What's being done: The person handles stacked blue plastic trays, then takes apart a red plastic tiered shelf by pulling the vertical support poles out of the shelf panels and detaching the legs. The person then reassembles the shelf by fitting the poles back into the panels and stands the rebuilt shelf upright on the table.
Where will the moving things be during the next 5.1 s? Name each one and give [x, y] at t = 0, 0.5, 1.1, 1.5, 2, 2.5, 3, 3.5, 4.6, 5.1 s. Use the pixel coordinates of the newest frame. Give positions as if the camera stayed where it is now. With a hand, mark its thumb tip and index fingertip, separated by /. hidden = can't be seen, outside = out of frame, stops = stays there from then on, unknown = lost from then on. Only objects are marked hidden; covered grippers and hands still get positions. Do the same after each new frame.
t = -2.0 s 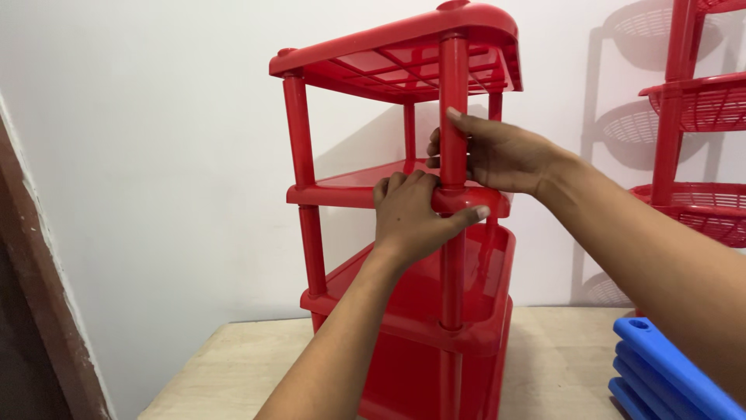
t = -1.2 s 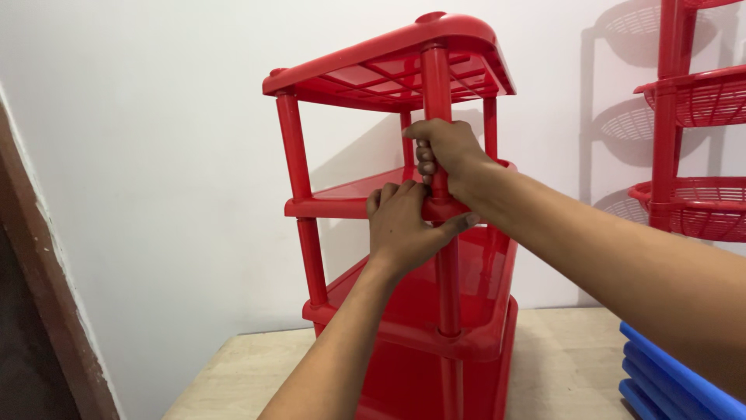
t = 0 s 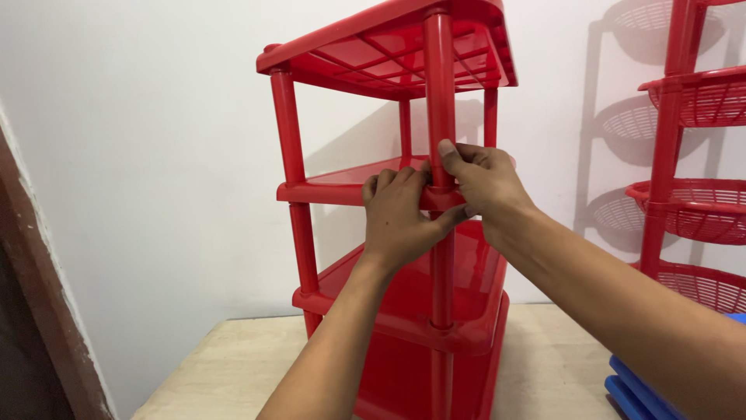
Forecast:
red plastic tiered shelf rack: [408, 283] [403, 284] [407, 283] [430, 288] [402, 292] [388, 286] [429, 284] [422, 282] [420, 283] [419, 274]
red shelf panel with four poles: [390, 52] [387, 55] [394, 56] [408, 49] [397, 54] [384, 61] [416, 68] [410, 74] [404, 71] [412, 51]
left hand: [471, 217]/[437, 182] [466, 217]/[428, 197] [341, 176]/[375, 196] [410, 180]/[416, 181] [474, 179]/[468, 184] [510, 215]/[502, 217] [453, 174]/[362, 181] [429, 182]/[434, 190] [427, 172]/[450, 171] [441, 8]/[396, 4]
right hand: [442, 143]/[430, 168] [448, 134]/[430, 163] [467, 171]/[459, 180] [522, 170]/[510, 174] [525, 168]/[517, 175] [499, 95]/[493, 122] [434, 80]/[440, 112] [422, 101]/[457, 118] [452, 93]/[440, 126] [443, 103]/[433, 122]

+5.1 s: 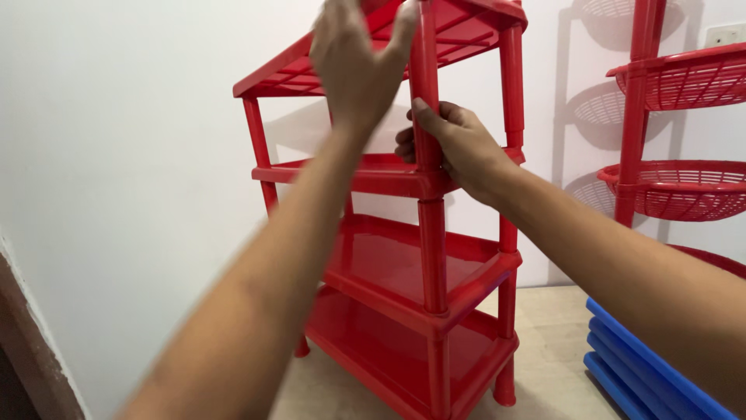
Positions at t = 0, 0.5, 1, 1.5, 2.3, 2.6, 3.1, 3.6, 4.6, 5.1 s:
red plastic tiered shelf rack: [396, 266] [404, 269] [409, 270] [400, 271] [397, 274] [395, 278] [395, 272] [415, 278] [409, 264] [416, 271]
red shelf panel with four poles: [385, 44] [388, 42] [393, 43] [384, 47] [384, 56] [384, 60] [377, 57] [377, 53] [391, 49] [393, 63]
left hand: [410, 1]/outside outside outside [430, 146]/[365, 91] [455, 195]/[415, 151] [328, 167]/[328, 178] [357, 157]/[370, 166] [399, 181]/[406, 191] [316, 191]/[337, 197] [432, 191]/[379, 194]
right hand: [415, 96]/[408, 116] [425, 84]/[410, 107] [456, 64]/[424, 108] [433, 95]/[417, 118] [450, 103]/[436, 126] [419, 171]/[494, 182] [485, 165]/[490, 166] [568, 143]/[575, 167] [466, 161]/[464, 165] [493, 94]/[469, 112]

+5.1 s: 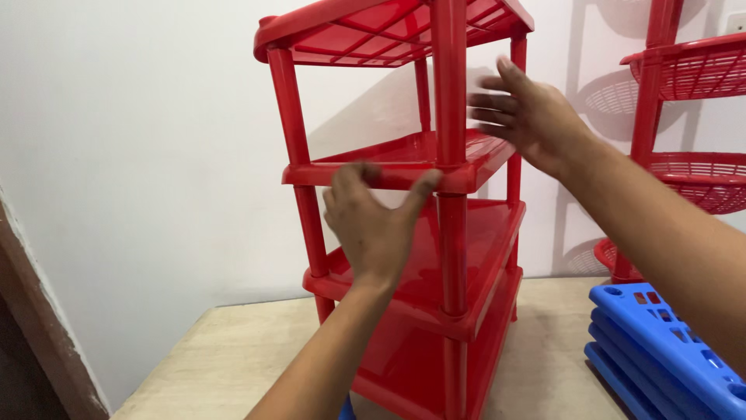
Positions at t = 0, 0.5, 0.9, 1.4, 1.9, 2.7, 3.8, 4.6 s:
red plastic tiered shelf rack: [420, 262] [418, 265] [417, 265] [412, 264] [416, 266] [418, 269] [417, 267] [412, 249]
red shelf panel with four poles: [396, 29] [395, 26] [392, 23] [392, 19] [392, 30] [396, 28] [390, 12] outside
left hand: [439, 175]/[380, 178] [475, 198]/[425, 169] [478, 190]/[424, 177] [476, 194]/[421, 156] [482, 190]/[421, 169] [477, 192]/[417, 168] [495, 186]/[431, 155] [482, 26]/outside
right hand: [510, 65]/[480, 86] [441, 35]/[464, 101] [415, 60]/[448, 92] [470, 34]/[426, 89] [473, 50]/[433, 93] [415, 87]/[452, 103] [453, 123]/[441, 117] [462, 67]/[470, 57]

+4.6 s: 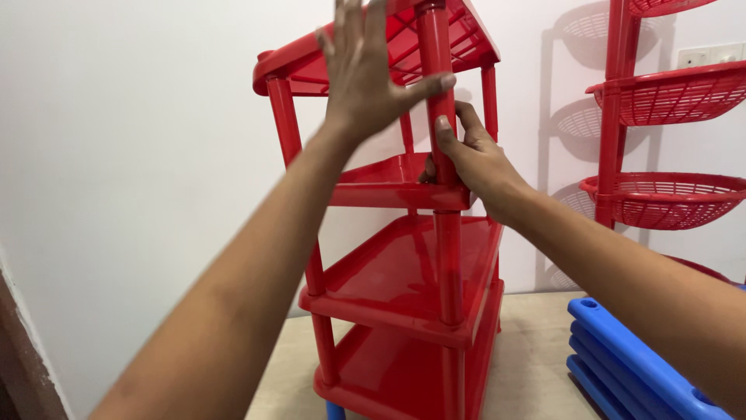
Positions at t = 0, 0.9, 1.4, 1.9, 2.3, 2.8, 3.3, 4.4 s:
red plastic tiered shelf rack: [402, 274] [403, 274] [406, 279] [428, 289] [414, 288] [416, 289] [416, 289] [410, 278]
red shelf panel with four poles: [390, 52] [377, 55] [387, 69] [398, 61] [393, 64] [398, 66] [395, 68] [395, 51]
left hand: [456, 80]/outside [434, 47]/outside [297, 175]/[311, 187] [330, 200]/[330, 198] [434, 255]/[393, 197] [426, 214]/[396, 187] [451, 215]/[425, 221] unknown
right hand: [441, 114]/[448, 103] [463, 104]/[428, 128] [433, 199]/[483, 185] [564, 166]/[536, 185] [560, 155]/[547, 169] [446, 97]/[413, 121] [403, 131]/[436, 137] [420, 116]/[411, 150]

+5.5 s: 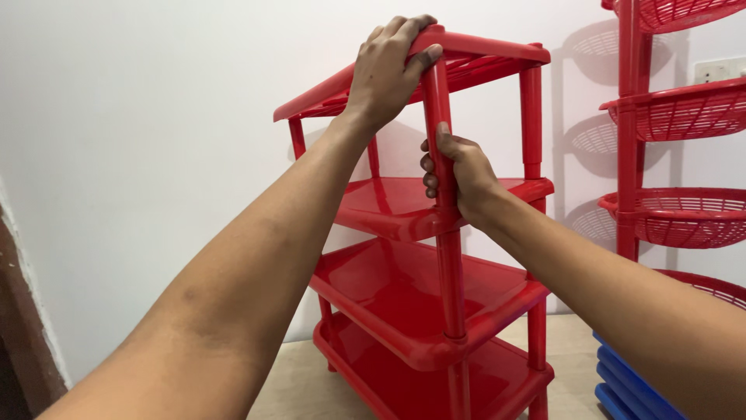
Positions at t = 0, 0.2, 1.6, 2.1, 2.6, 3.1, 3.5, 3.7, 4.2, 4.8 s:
red plastic tiered shelf rack: [425, 292] [425, 292] [432, 310] [385, 301] [315, 294] [299, 298] [311, 330] stops
red shelf panel with four poles: [414, 70] [416, 72] [414, 95] [399, 66] [448, 117] [467, 187] [480, 203] [477, 209] [420, 309] [446, 412]
left hand: [437, 46]/[427, 21] [437, 47]/[425, 22] [384, 209]/[392, 218] [352, 217]/[348, 216] [315, 214]/[304, 217] [268, 208]/[282, 219] [232, 197]/[256, 197] [225, 223]/[246, 220] [141, 368]/[205, 373] [244, 399]/[284, 407]
right hand: [442, 120]/[427, 150] [449, 117]/[429, 148] [504, 31]/[491, 73] [510, 40]/[497, 62] [579, 117]/[551, 109] [638, 248]/[608, 221] [652, 300]/[614, 259] [635, 311]/[605, 263] [668, 306]/[596, 307] [606, 383]/[576, 386]

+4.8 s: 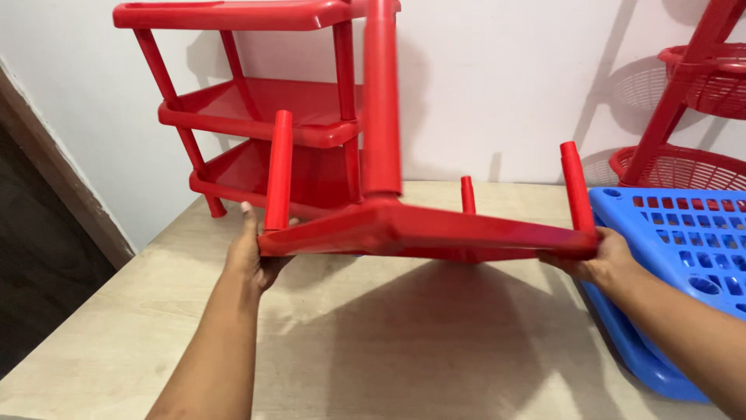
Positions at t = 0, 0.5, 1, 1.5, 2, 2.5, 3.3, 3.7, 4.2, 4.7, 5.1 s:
red shelf panel with four poles: [425, 233] [444, 261] [457, 287] [460, 282] [450, 264] [445, 260] [454, 257] [448, 255] [450, 258] [446, 251] [447, 252]
left hand: [240, 207]/[279, 219] [330, 258]/[334, 245] [347, 293]/[355, 304] [411, 310]/[394, 281] [482, 368]/[488, 341] [476, 360]/[481, 338] [473, 357]/[465, 325] [474, 359]/[464, 325] [478, 355]/[471, 313] [480, 342]/[466, 304] [483, 343]/[470, 305]
right hand: [582, 224]/[553, 226] [520, 263]/[500, 254] [540, 300]/[532, 310] [594, 266]/[540, 293] [570, 244]/[532, 291] [490, 278]/[514, 298] [512, 322]/[500, 299] [506, 326]/[514, 300] [516, 331]/[501, 304] [506, 324]/[517, 301] [516, 337]/[504, 309]

